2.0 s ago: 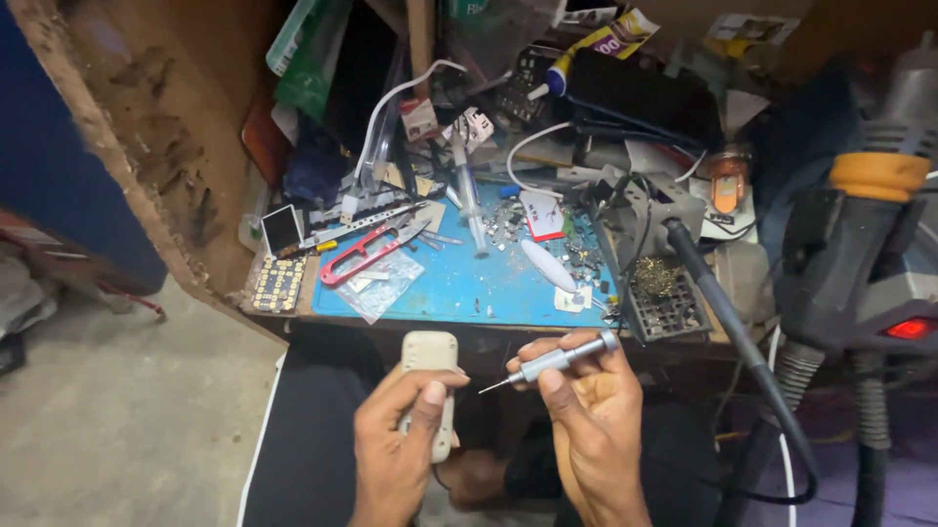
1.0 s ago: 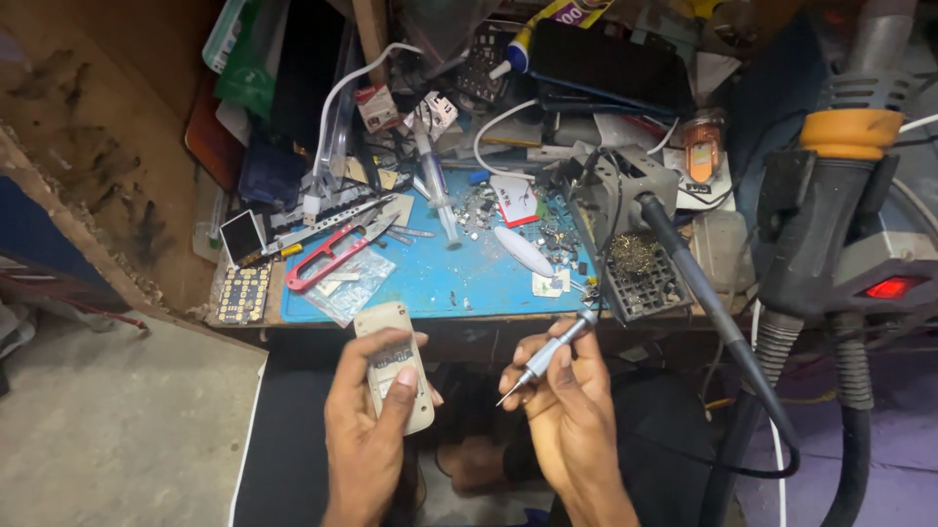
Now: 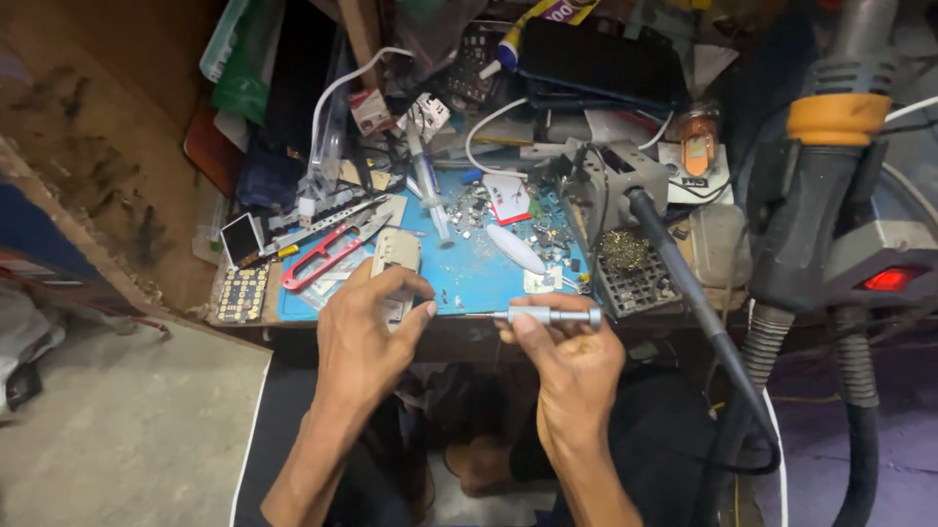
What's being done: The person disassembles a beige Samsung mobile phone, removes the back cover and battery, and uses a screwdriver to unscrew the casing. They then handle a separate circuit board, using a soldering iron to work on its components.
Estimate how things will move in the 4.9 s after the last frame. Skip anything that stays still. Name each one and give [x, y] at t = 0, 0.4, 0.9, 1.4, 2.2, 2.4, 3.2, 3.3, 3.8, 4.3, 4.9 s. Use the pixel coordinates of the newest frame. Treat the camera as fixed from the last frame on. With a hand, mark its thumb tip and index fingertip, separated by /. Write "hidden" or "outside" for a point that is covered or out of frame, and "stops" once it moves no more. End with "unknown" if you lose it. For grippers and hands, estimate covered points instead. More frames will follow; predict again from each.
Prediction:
beige mobile phone: [393, 275] [391, 274] [393, 275] [394, 274] [399, 258] [403, 259] [410, 272] [409, 273] [405, 270] [401, 262] [408, 265]
silver precision screwdriver: [535, 315] [516, 306] [515, 308] [516, 309] [542, 241] [529, 239] [509, 256] [508, 257] [509, 253] [510, 265] [517, 263]
left hand: [431, 307]/[420, 291] [432, 312]/[419, 293] [433, 311]/[422, 295] [431, 312]/[420, 297] [412, 270]/[376, 206] [409, 277]/[379, 212] [412, 292]/[394, 218] [413, 292]/[394, 220] [404, 278]/[386, 218] [387, 265]/[375, 215] [394, 267]/[372, 219]
right hand: [520, 319]/[531, 303] [502, 306]/[540, 290] [500, 307]/[539, 292] [500, 310]/[537, 294] [532, 244]/[572, 207] [519, 236]/[561, 198] [497, 254]/[538, 218] [497, 257]/[539, 220] [498, 253]/[540, 217] [502, 257]/[539, 212] [517, 257]/[553, 210]

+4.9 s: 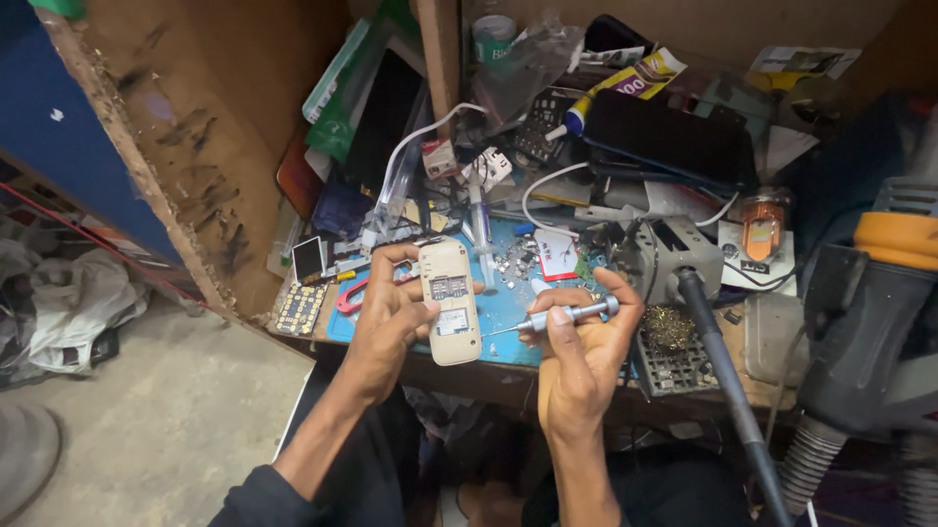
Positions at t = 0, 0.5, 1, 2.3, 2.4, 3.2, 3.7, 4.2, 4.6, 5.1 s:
beige mobile phone: [450, 302] [453, 309] [456, 317] [459, 311] [458, 310] [457, 306] [454, 318] [459, 335] stops
silver precision screwdriver: [555, 318] [553, 321] [555, 323] [550, 323] [550, 322] [552, 317] [557, 315] [576, 296] stops
left hand: [436, 302]/[424, 252] [435, 310]/[426, 260] [444, 322]/[429, 265] [449, 315]/[430, 267] [447, 313]/[429, 266] [447, 293]/[437, 254] [453, 283]/[442, 268] [471, 299]/[454, 278] [474, 305]/[468, 280] [476, 308]/[468, 277]
right hand: [557, 312]/[600, 270] [550, 315]/[593, 274] [547, 321]/[596, 282] [541, 324]/[592, 286] [540, 323]/[591, 285] [547, 316]/[596, 276] [553, 309]/[603, 274] [560, 290]/[626, 269] [551, 290]/[620, 273] [548, 292]/[615, 276]

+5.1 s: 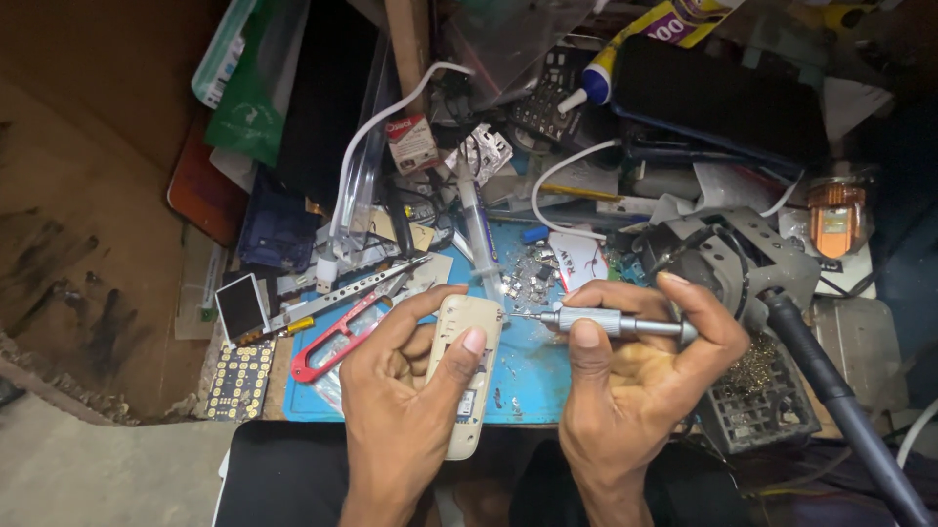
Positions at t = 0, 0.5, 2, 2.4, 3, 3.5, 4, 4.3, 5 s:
beige mobile phone: [463, 375] [464, 376] [473, 372] [471, 373] [465, 373] [462, 364] [456, 351] [460, 349] [466, 355]
silver precision screwdriver: [604, 322] [602, 326] [595, 310] [598, 320] [594, 316] [584, 309] [577, 296] [576, 298] [582, 307]
left hand: [479, 335]/[462, 291] [482, 336]/[467, 292] [488, 328]/[477, 288] [487, 333]/[476, 294] [479, 332]/[471, 295] [473, 319]/[473, 292] [465, 309]/[463, 283] [470, 306]/[468, 280] [476, 313]/[473, 285]
right hand: [575, 316]/[661, 292] [570, 319]/[658, 300] [584, 306]/[586, 256] [577, 326]/[587, 281] [550, 307]/[581, 282] [558, 309]/[566, 286] [547, 293]/[558, 270] [558, 310]/[555, 268] [558, 316]/[555, 291]

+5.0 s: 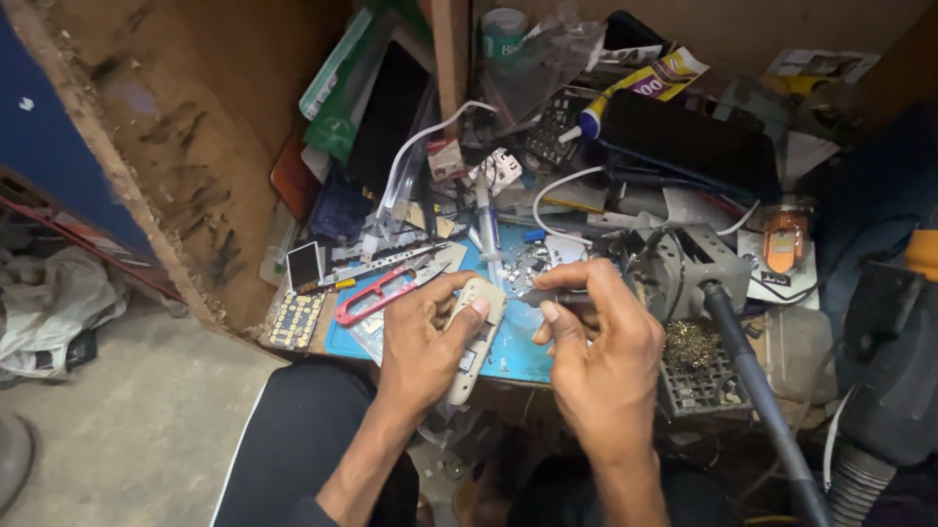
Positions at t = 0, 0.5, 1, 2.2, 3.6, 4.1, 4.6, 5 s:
silver precision screwdriver: [566, 297] [572, 298] [577, 298] [576, 319] [579, 301] [563, 308] [546, 302] [543, 306]
left hand: [482, 305]/[484, 284] [480, 309]/[482, 288] [482, 308]/[484, 287] [496, 333]/[491, 306] [510, 347]/[490, 301] [504, 347]/[484, 304] [506, 342]/[483, 300] [506, 339]/[483, 298]
right hand: [546, 303]/[545, 282] [554, 302]/[562, 274] [556, 295]/[576, 276] [554, 310]/[562, 294] [545, 284]/[572, 294] [553, 304]/[545, 284] [544, 295]/[538, 283] [552, 303]/[536, 284]

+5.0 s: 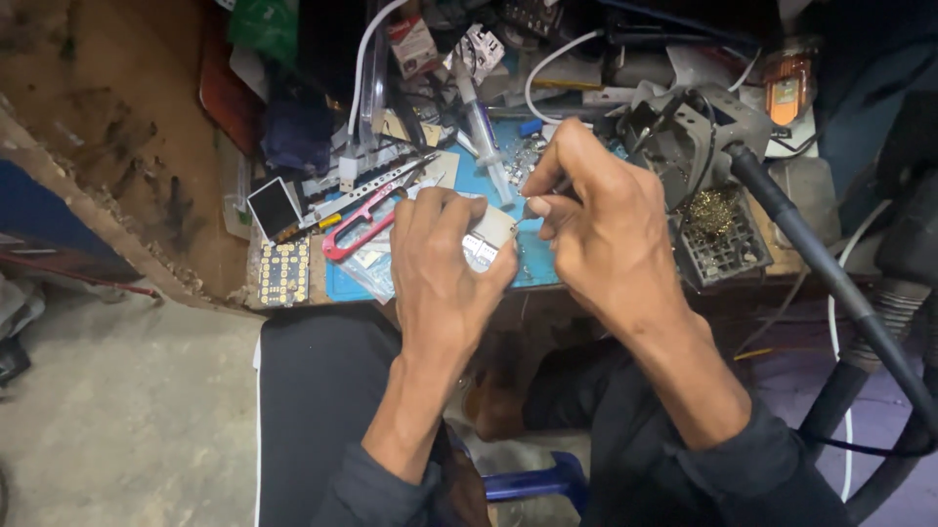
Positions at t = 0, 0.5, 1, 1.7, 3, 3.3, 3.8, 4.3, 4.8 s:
silver precision screwdriver: [554, 205] [558, 211] [559, 207] [561, 198] [556, 211] [554, 216] [560, 219] [562, 223] [557, 208]
right hand: [560, 199]/[546, 181] [573, 213]/[550, 193] [546, 199]/[557, 188] [516, 226]/[554, 186] [550, 218]/[540, 200] [549, 226]/[536, 208] [546, 220]/[548, 207] [551, 228]/[541, 213] [543, 215]/[546, 196]

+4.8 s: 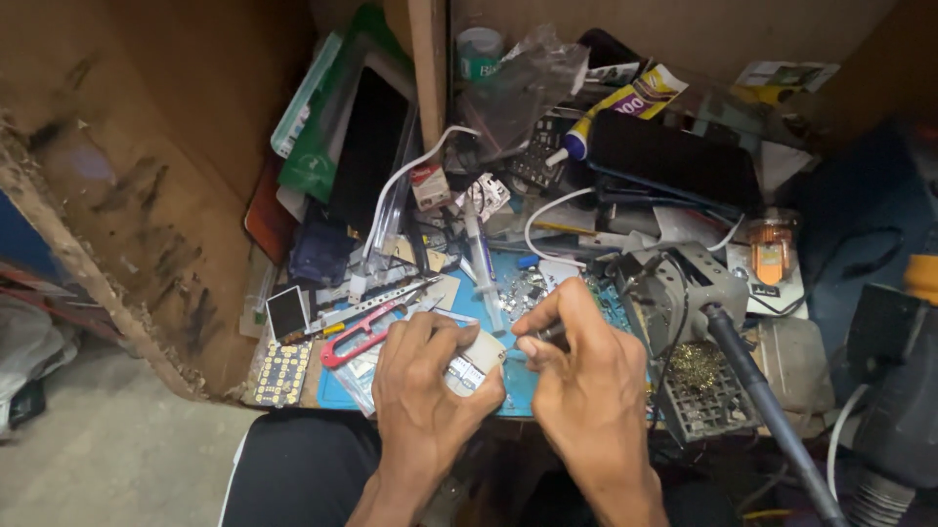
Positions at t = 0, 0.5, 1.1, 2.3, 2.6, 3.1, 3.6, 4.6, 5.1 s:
silver precision screwdriver: [550, 335] [548, 338] [558, 335] [563, 326] [562, 337] [562, 333] [559, 338] [568, 333] [590, 330]
left hand: [497, 373]/[471, 336] [504, 375]/[472, 335] [502, 370]/[472, 333] [506, 369]/[479, 332] [502, 367]/[478, 331] [505, 369]/[479, 332] [508, 369]/[477, 333] [508, 368]/[480, 331] [499, 360]/[467, 309]
right hand: [536, 339]/[539, 322] [538, 338]/[535, 323] [535, 323]/[548, 322] [535, 316]/[557, 319] [548, 343]/[549, 327] [539, 326]/[552, 324] [545, 337]/[547, 333] [542, 329]/[560, 326] [558, 313]/[596, 295]

